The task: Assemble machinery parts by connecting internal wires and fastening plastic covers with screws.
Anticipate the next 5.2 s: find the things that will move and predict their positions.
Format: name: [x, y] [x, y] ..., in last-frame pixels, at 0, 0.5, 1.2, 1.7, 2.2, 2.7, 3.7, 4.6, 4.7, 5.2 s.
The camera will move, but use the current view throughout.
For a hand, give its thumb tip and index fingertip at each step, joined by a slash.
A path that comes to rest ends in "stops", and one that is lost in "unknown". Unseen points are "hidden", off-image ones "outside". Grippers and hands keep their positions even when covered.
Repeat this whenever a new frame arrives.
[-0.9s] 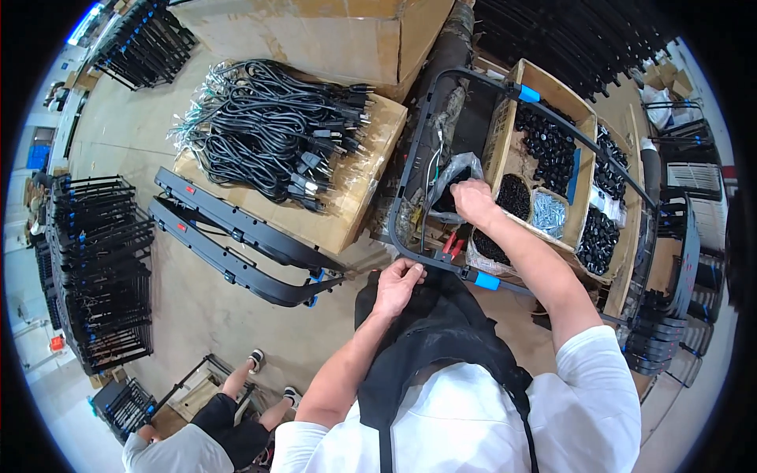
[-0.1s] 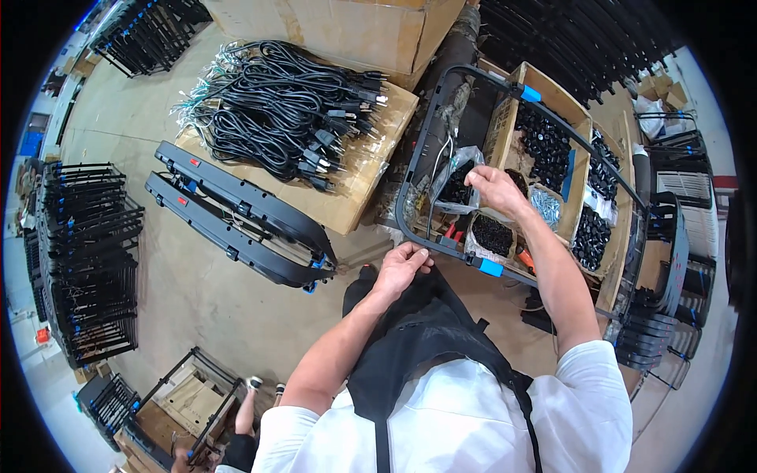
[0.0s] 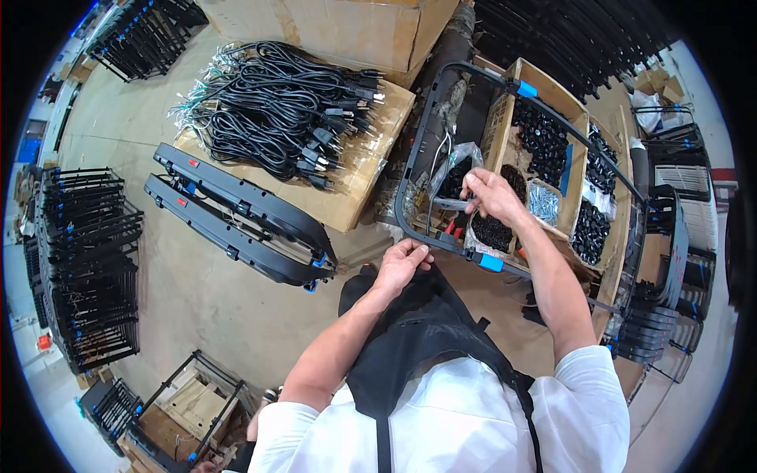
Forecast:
red-handled pliers: [453, 227] [453, 227] [453, 227] hidden hidden hidden hidden [440, 280] [434, 286] [418, 282]
black power cord with exposed wire ends: [427, 222] [429, 224] [426, 228] [422, 250] [412, 253] [415, 253] [413, 254] [420, 247] [421, 247] [414, 244]
small black strain-relief clip: [466, 195] [447, 265] [417, 255] [418, 254] [418, 253] [419, 252] hidden [415, 258] stops
left hand: [426, 247]/[430, 251] [425, 246]/[427, 252] [423, 243]/[422, 251] [418, 253]/[415, 251] [415, 256]/[417, 248] [415, 255]/[417, 255] [413, 258]/[412, 257] [414, 262]/[417, 264] [416, 261]/[419, 265] [409, 256]/[410, 262]
right hand: [469, 177]/[468, 191] [453, 265]/[445, 269] [428, 245]/[418, 244] [427, 256]/[418, 243] [426, 256]/[424, 249] [427, 254]/[421, 247] [425, 257]/[422, 253] [431, 289]/[437, 283] [429, 304]/[438, 291] [421, 311]/[435, 274]

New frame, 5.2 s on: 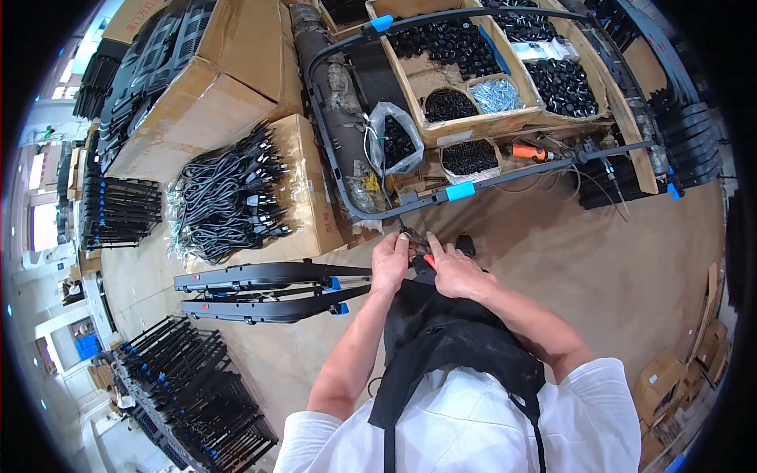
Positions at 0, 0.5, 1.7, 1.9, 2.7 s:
red-handled pliers: [425, 252] [428, 251] [407, 243] [412, 249] [438, 205]
small black strain-relief clip: [406, 233] [404, 227] [398, 218] hidden hidden
left hand: [404, 235]/[411, 239] [399, 228]/[410, 232] [394, 177]/[385, 185] [395, 177]/[387, 185] [383, 185]/[374, 196]
right hand: [443, 276]/[436, 235] [449, 269]/[435, 223] [409, 268]/[409, 229] [413, 275]/[417, 225] [426, 214]/[430, 209]

